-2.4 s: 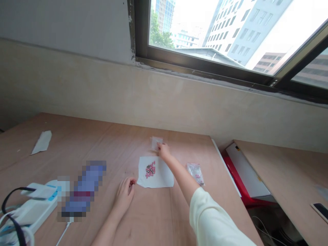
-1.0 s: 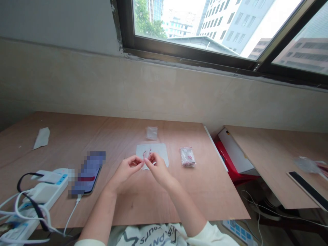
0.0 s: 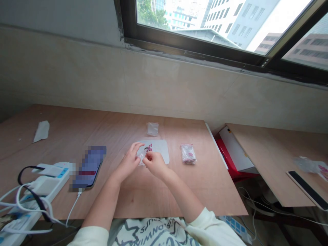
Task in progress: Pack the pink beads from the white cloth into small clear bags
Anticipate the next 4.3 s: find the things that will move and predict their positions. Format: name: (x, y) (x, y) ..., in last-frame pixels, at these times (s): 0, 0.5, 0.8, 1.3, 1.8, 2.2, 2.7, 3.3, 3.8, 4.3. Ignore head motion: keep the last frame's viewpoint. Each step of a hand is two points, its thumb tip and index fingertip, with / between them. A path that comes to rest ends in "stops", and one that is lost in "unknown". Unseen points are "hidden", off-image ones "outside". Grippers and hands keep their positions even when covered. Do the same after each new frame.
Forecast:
small clear zip bag: (141, 159) (141, 162) (138, 156) (136, 155) (139, 151) stops
left hand: (138, 157)/(145, 147) (145, 167)/(146, 154) (140, 159)/(141, 150) (139, 158)/(139, 150) (142, 154)/(139, 144) (140, 157)/(137, 147) (141, 156)/(140, 146) stops
right hand: (146, 159)/(147, 163) (147, 154)/(147, 161) (152, 144)/(152, 144) (152, 147)/(151, 147) (146, 145)/(147, 145) (150, 147)/(150, 148) (152, 150)/(152, 150) (152, 146)/(148, 146) (145, 145)/(145, 146) (155, 152)/(151, 151)

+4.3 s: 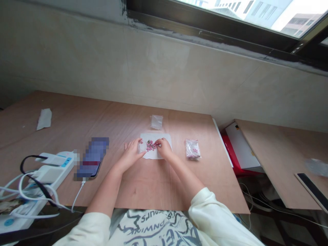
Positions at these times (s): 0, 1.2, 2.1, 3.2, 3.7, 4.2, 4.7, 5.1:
small clear zip bag: (142, 146) (143, 148) (144, 147) (143, 148) (149, 146) (152, 154) stops
left hand: (145, 151)/(143, 140) (146, 152)/(144, 141) (146, 151)/(145, 141) (147, 152)/(145, 141) (153, 150)/(150, 140) (151, 147)/(149, 145) (151, 149)/(150, 150) (149, 148)/(148, 150)
right hand: (159, 146)/(155, 145) (152, 145)/(151, 146) (150, 144)/(149, 144) (154, 143)/(153, 143) (152, 149)/(150, 151) (158, 145)/(160, 144) (161, 147)/(163, 151) (161, 149)/(162, 149)

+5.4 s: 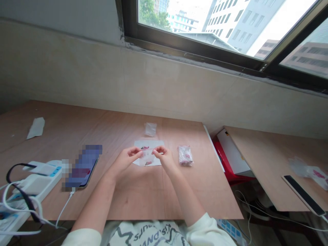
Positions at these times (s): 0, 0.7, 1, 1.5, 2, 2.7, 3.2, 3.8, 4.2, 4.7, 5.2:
small clear zip bag: (148, 157) (146, 160) (149, 160) (147, 159) (148, 159) (148, 161) (147, 159) (157, 154) (184, 153) stops
left hand: (144, 153)/(143, 156) (147, 153)/(147, 158) (149, 153)/(149, 159) (146, 153)/(146, 157) (147, 153)/(147, 157) (144, 154)/(142, 160) (144, 152)/(144, 157) (141, 149)/(141, 152) (132, 161)/(133, 162) stops
right hand: (153, 152)/(154, 153) (148, 153)/(149, 155) (148, 152)/(153, 154) (147, 154)/(149, 155) (150, 153)/(152, 155) (151, 153)/(157, 157) (154, 151)/(157, 155) (160, 153)/(160, 156) (189, 150)/(189, 151) (191, 152)/(191, 151) (174, 157)/(171, 161)

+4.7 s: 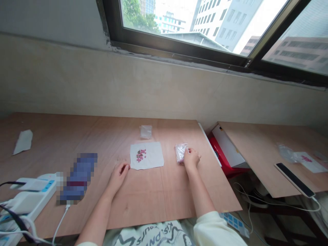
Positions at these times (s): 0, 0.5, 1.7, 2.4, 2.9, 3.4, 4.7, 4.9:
right hand: (187, 150)/(187, 150) (171, 157)/(169, 162) (164, 164)/(163, 168) (164, 164)/(163, 168) (164, 163)/(163, 168) (164, 163)/(163, 168) (147, 135)/(145, 138) (149, 133)/(147, 136)

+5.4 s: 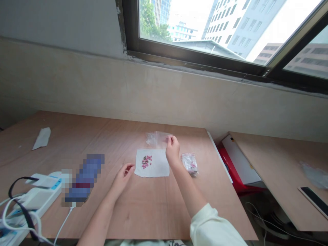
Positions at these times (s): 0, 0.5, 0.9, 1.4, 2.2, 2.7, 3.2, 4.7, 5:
small clear zip bag: (161, 139) (147, 170) (145, 173) (143, 173) (141, 173) (142, 172) (138, 170) (137, 166) (137, 166)
left hand: (135, 167)/(137, 166) (145, 170)/(143, 173) (146, 170)/(145, 173) (141, 170)/(140, 172) (135, 174)/(147, 170) (147, 181)/(147, 166) (139, 175)/(138, 164) (140, 170)/(138, 160) (139, 171)/(137, 161)
right hand: (168, 137)/(164, 138) (157, 164)/(160, 163) (145, 168)/(147, 172) (149, 172)/(151, 175) (146, 174)/(148, 178) (147, 168)/(148, 173) (154, 166)/(153, 166) (147, 160)/(146, 161) (149, 157)/(147, 155)

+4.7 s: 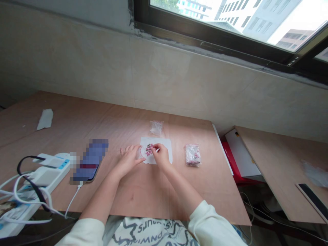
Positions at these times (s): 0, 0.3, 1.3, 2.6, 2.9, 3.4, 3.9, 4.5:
small clear zip bag: (141, 153) (141, 153) (139, 153) (142, 153) (142, 152) (145, 154) (145, 146) (146, 145)
left hand: (144, 157)/(142, 148) (143, 158)/(141, 148) (143, 159)/(141, 147) (146, 160)/(146, 146) (147, 159)/(147, 145) (148, 157)/(149, 146) (135, 151)/(139, 149) (129, 149)/(134, 147)
right hand: (151, 148)/(150, 149) (153, 145)/(152, 143) (154, 147)/(154, 146) (160, 151)/(159, 152) (157, 148)/(156, 149) (144, 153)/(145, 153) (148, 151)/(145, 155) (152, 145)/(150, 142)

